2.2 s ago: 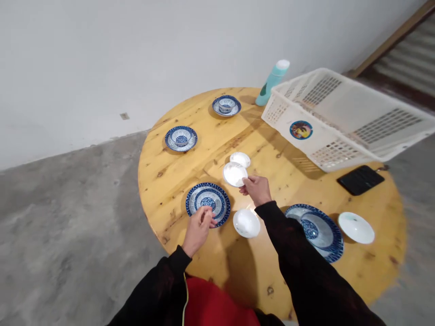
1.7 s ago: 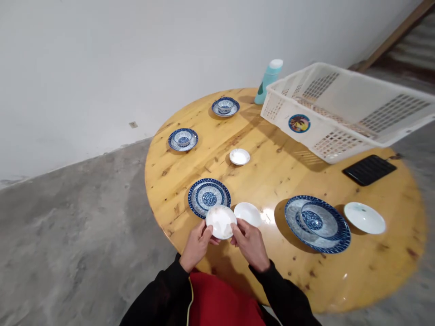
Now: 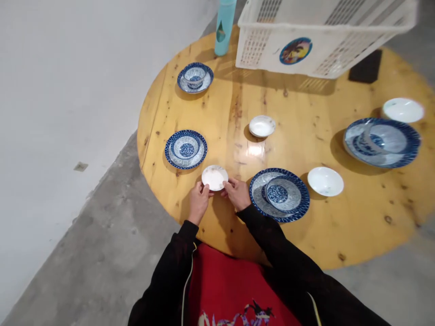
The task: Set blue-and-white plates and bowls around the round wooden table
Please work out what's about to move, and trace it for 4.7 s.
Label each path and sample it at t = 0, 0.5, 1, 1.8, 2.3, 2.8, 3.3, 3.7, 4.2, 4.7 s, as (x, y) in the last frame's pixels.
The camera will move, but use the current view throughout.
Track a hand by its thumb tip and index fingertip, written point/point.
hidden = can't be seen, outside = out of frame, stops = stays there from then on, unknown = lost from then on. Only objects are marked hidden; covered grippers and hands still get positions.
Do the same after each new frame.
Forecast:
small white dish: (262, 126) (262, 126) (262, 126) (258, 125) (204, 148) (173, 169) (166, 161) (164, 119) (180, 104) (185, 104)
left hand: (208, 185)/(209, 187) (208, 179)/(205, 179) (202, 181)/(199, 182) (188, 183)/(188, 187) (177, 159)/(184, 157) (161, 170)/(167, 169) (156, 161)/(158, 164) (155, 120)/(157, 122) (171, 105)/(174, 108) (176, 105)/(179, 105)
right hand: (223, 183)/(221, 187) (221, 178)/(221, 178) (220, 173)/(223, 179) (255, 129)/(255, 131) (204, 148)/(208, 151) (178, 172)/(180, 174) (171, 181)/(175, 177) (110, 165)/(108, 154) (122, 166)/(117, 149) (121, 162)/(118, 146)

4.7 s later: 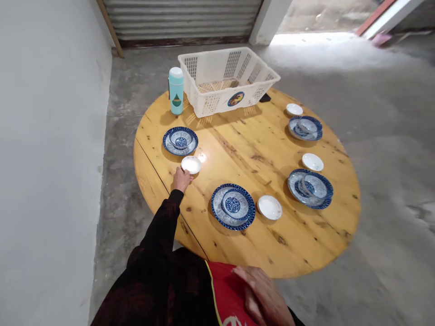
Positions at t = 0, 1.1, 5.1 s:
small white dish: (191, 165) (194, 167) (219, 145)
left hand: (186, 171)/(186, 169) (190, 173)/(188, 169) (428, 126)/(423, 128)
right hand: (249, 287)/(234, 271) (245, 285)/(230, 276) outside

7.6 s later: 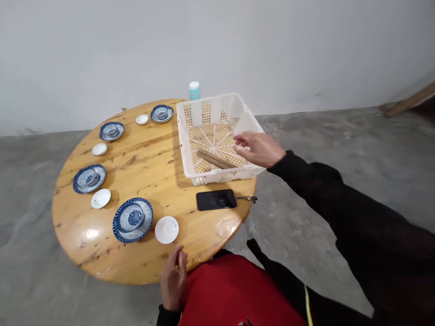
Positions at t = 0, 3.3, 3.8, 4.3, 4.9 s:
bundle of wooden chopsticks: (217, 159) (194, 225) (184, 215) (164, 222) (170, 221)
right hand: (235, 149)/(234, 144) (185, 223)/(190, 230) (167, 215)/(178, 223) (152, 226)/(162, 224) (165, 213)/(166, 211)

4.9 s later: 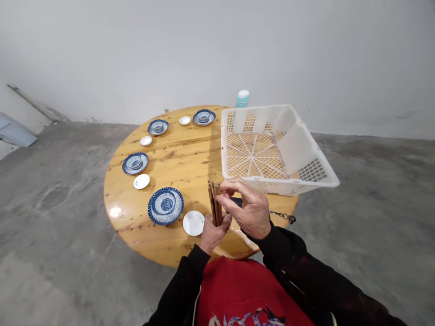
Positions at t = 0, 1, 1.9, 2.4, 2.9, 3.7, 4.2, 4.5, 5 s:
bundle of wooden chopsticks: (215, 205) (205, 217) (180, 232) (175, 238) (175, 237) (173, 239) (175, 228) (203, 213) (206, 208)
pair of wooden chopsticks: hidden (212, 210) (199, 216) (195, 225) (194, 223) (194, 225) (193, 238) stops
left hand: (232, 218)/(224, 227) (217, 231)/(217, 242) (191, 245)/(198, 255) (190, 251)/(193, 258) (188, 250)/(191, 261) (182, 252)/(187, 261) (178, 244)/(179, 244) (196, 230)/(192, 225) (200, 224)/(195, 220)
right hand: (218, 194)/(219, 193) (210, 195)/(214, 201) (204, 189)/(211, 192) (200, 200)/(206, 201) (199, 200)/(204, 202) (203, 196)/(208, 202) (209, 205)/(214, 209) (212, 212)/(218, 216) (224, 219)/(228, 224)

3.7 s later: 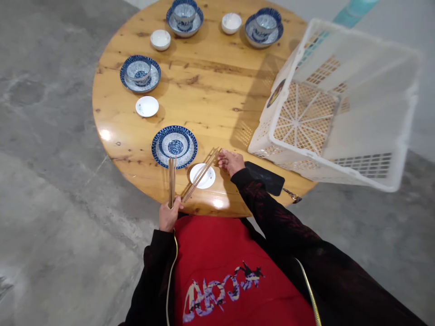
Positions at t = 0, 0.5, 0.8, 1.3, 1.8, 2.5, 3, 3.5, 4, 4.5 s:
bundle of wooden chopsticks: (172, 183) (178, 173) (213, 166) (217, 162) (215, 160) (193, 177) (202, 189) (220, 214) (150, 235) (90, 242)
pair of wooden chopsticks: hidden hidden hidden hidden hidden hidden hidden (235, 204) (262, 221) (162, 201)
left hand: (180, 197)/(182, 205) (178, 190)/(178, 189) (200, 181)/(196, 174) (205, 176)/(200, 170) (203, 174)/(198, 169) (198, 198)/(203, 208) (206, 214)/(211, 223) (227, 234)/(230, 233) (173, 236)/(181, 221) (111, 237)/(126, 227)
right hand: (218, 148)/(221, 155) (223, 160)/(226, 165) (226, 169)/(227, 174) (236, 180)/(235, 184) (239, 179)/(238, 182) (211, 176)/(207, 175) (213, 188)/(211, 188) (246, 218)/(240, 216) (266, 221)/(260, 215) (161, 198)/(166, 201)

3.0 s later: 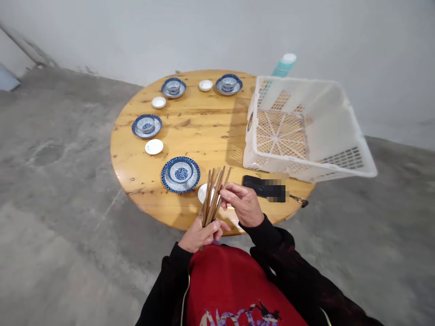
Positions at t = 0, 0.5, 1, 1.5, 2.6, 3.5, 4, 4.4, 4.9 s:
bundle of wooden chopsticks: (212, 199) (231, 217) (174, 253) (117, 273) (101, 242) (107, 182) (119, 154) (131, 144) (135, 144)
pair of wooden chopsticks: hidden (241, 206) (260, 207) (181, 215) (135, 225) (132, 172) (143, 153) (150, 145) (152, 146)
left hand: (220, 221)/(228, 233) (242, 236)/(247, 240) (195, 249)/(199, 238) (137, 264)/(148, 255) (108, 254)/(125, 245) (111, 190)/(118, 199) (122, 164)/(123, 172) (131, 153)/(131, 160) (135, 153)/(132, 160)
right hand: (219, 193)/(219, 196) (249, 208)/(247, 213) (261, 204)/(259, 205) (180, 212)/(184, 215) (136, 214)/(144, 219) (135, 162)/(142, 170) (149, 145)/(155, 152) (158, 139)/(161, 144) (160, 140)/(164, 146)

